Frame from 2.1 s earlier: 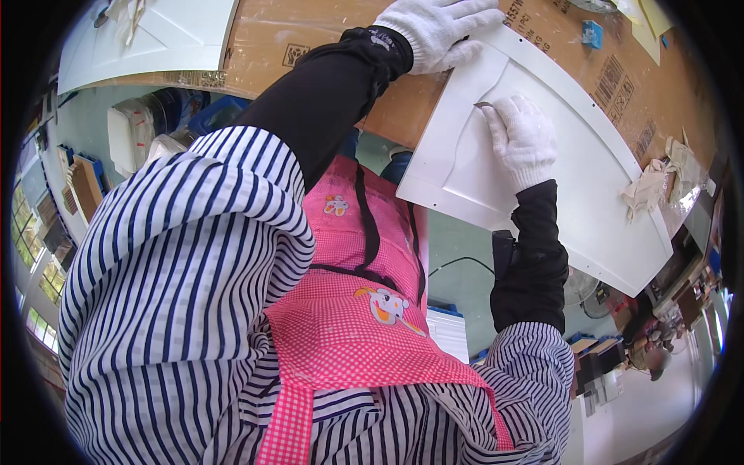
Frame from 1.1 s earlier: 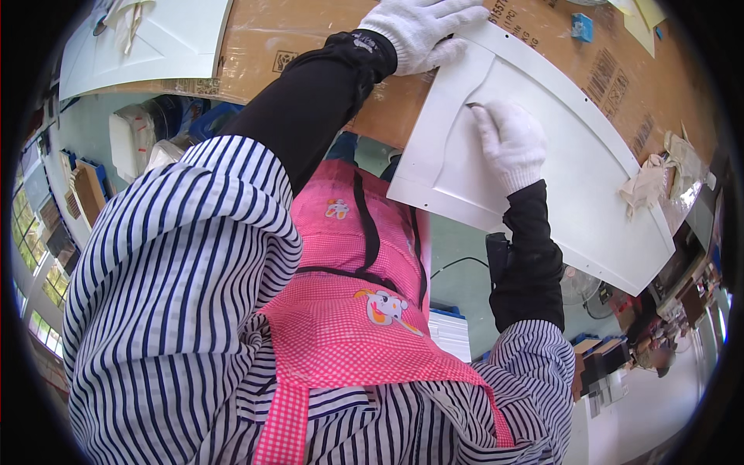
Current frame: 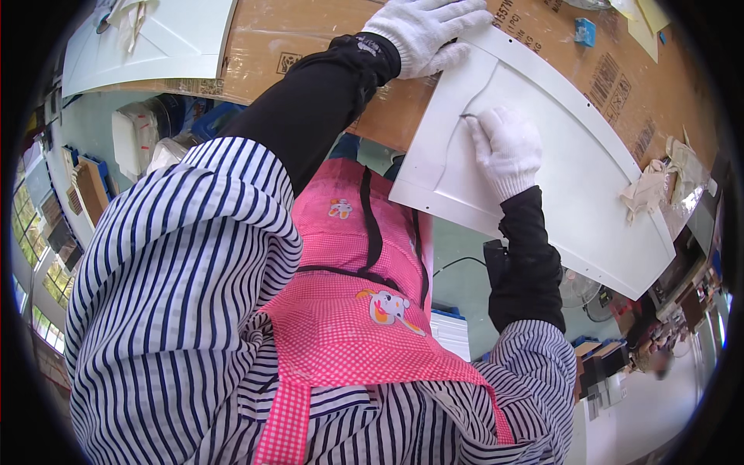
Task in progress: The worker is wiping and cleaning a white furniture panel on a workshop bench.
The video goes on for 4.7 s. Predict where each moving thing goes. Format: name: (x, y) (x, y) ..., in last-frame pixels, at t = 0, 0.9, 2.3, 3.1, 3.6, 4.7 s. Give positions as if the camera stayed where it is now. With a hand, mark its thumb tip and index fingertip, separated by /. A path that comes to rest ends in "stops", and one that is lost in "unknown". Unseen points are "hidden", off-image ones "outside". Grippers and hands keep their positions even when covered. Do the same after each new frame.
small dark scraper blade: (467, 116) (466, 55) (457, 68) (469, 58) (454, 69) (467, 66)
right hand: (471, 120)/(483, 123) (474, 66)/(478, 53) (462, 79)/(461, 60) (472, 68)/(473, 51) (459, 78)/(459, 61) (469, 77)/(470, 58)

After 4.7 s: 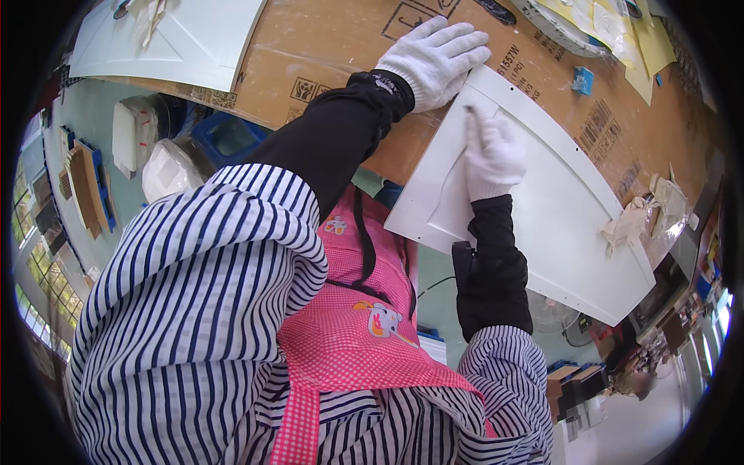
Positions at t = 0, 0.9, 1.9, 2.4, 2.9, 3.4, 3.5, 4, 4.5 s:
small dark scraper blade: (470, 109) (494, 103) (493, 76) (472, 82) (464, 95) (480, 97) (477, 100) (473, 97) (479, 101)
left hand: (464, 68)/(487, 51) (465, 69)/(487, 52) (458, 67)/(484, 46) (455, 64)/(477, 42) (460, 71)/(481, 48) (434, 56)/(471, 51) (424, 59)/(466, 54) (424, 66)/(467, 67) (424, 66)/(465, 67)
right hand: (470, 119)/(473, 102) (492, 114)/(497, 100) (500, 94)/(503, 75) (470, 103)/(467, 83) (470, 106)/(471, 89) (475, 108)/(484, 93) (475, 110)/(483, 95) (471, 104)/(477, 90) (473, 113)/(480, 94)

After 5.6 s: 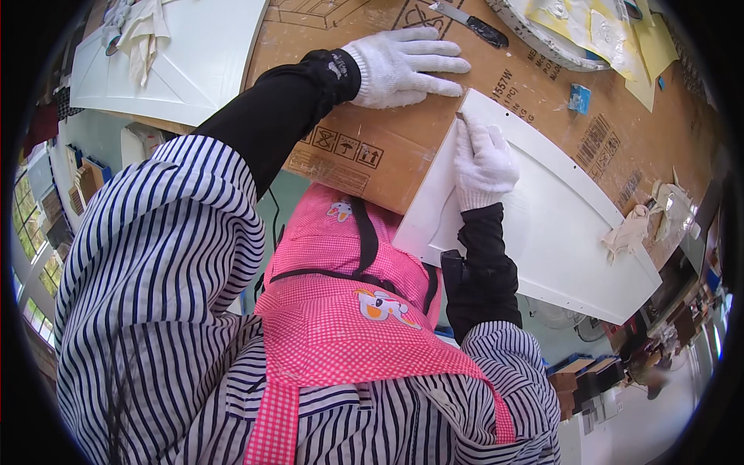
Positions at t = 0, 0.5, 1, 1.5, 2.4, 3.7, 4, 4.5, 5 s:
small dark scraper blade: (460, 115) (443, 144) (466, 124) (450, 149) (449, 150) (460, 140) (456, 149) (461, 135) (461, 134)
right hand: (465, 125)/(467, 110) (451, 156)/(447, 137) (472, 135)/(472, 119) (459, 160)/(454, 142) (461, 154)/(455, 140) (465, 150)/(459, 136) stops

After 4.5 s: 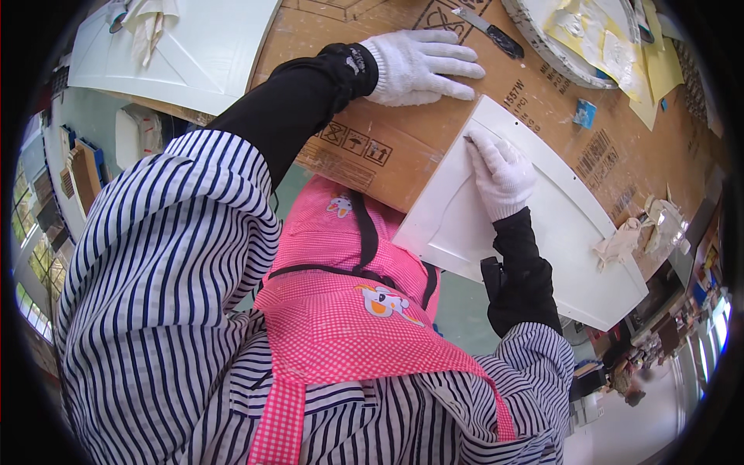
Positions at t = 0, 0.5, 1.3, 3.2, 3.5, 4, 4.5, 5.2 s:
small dark scraper blade: (467, 138) (467, 138) (462, 144) (526, 114) (486, 90) (541, 126) (546, 148) (550, 175)
right hand: (470, 151)/(468, 137) (467, 152)/(465, 137) (470, 155)/(465, 141) (517, 118)/(525, 104) (488, 103)/(497, 88) (529, 128)/(536, 117) (590, 213)/(594, 209) (541, 179)/(549, 169)

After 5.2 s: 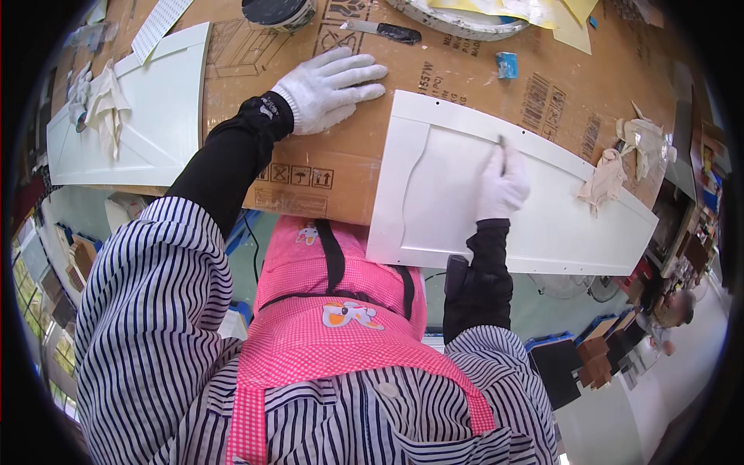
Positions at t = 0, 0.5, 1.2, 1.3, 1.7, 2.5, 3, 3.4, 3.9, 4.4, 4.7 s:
small dark scraper blade: (501, 141) (502, 146) (465, 132) (514, 141) (428, 108) (585, 151) (574, 151) (565, 151) (553, 151) (475, 138) (446, 128)
right hand: (494, 148)/(499, 135) (496, 155)/(501, 142) (466, 145)/(470, 129) (510, 151)/(516, 138) (438, 129)/(439, 107) (582, 160)/(588, 150) (574, 149)/(577, 138) (578, 155)/(581, 143) (548, 168)/(554, 147) (480, 156)/(478, 135) (457, 146)/(452, 140)

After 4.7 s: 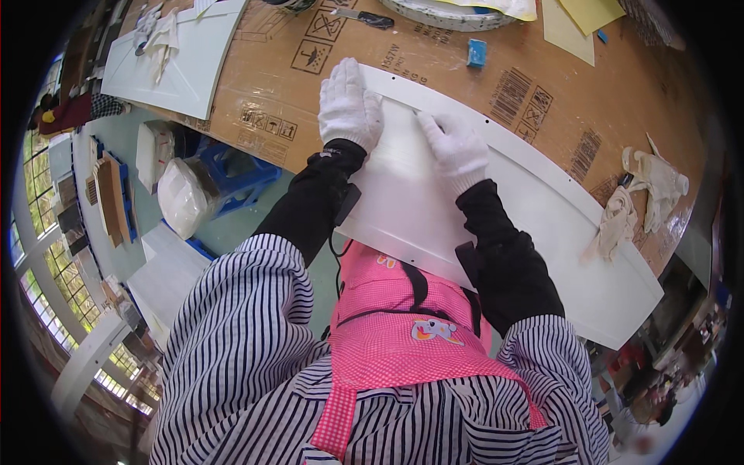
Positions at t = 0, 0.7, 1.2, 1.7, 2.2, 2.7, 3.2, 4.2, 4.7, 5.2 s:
small dark scraper blade: (416, 113) (446, 137) (468, 156) (542, 197) (588, 230) hidden hidden (621, 262) (606, 247) hidden
crumpled beige rag: (616, 222) (616, 222) (616, 222) (616, 222) (616, 222) (614, 214) (504, 110) (457, 109) (459, 105) (470, 100)
left hand: (373, 93)/(350, 59) (368, 87)/(357, 57) (370, 89)/(358, 58) (366, 91)/(360, 61) (353, 85)/(348, 61) (610, 246)/(630, 237) (516, 140)/(531, 123) (507, 152)/(514, 132) (506, 149)/(511, 130) (504, 146)/(509, 127)
right hand: (424, 131)/(422, 126) (545, 198)/(540, 186) (472, 174)/(470, 154) (411, 130)/(411, 113) (582, 234)/(588, 229) (501, 239)/(509, 214) (575, 212)/(587, 191) (606, 265)/(619, 260) (599, 261)/(608, 250) (583, 247)/(596, 239)

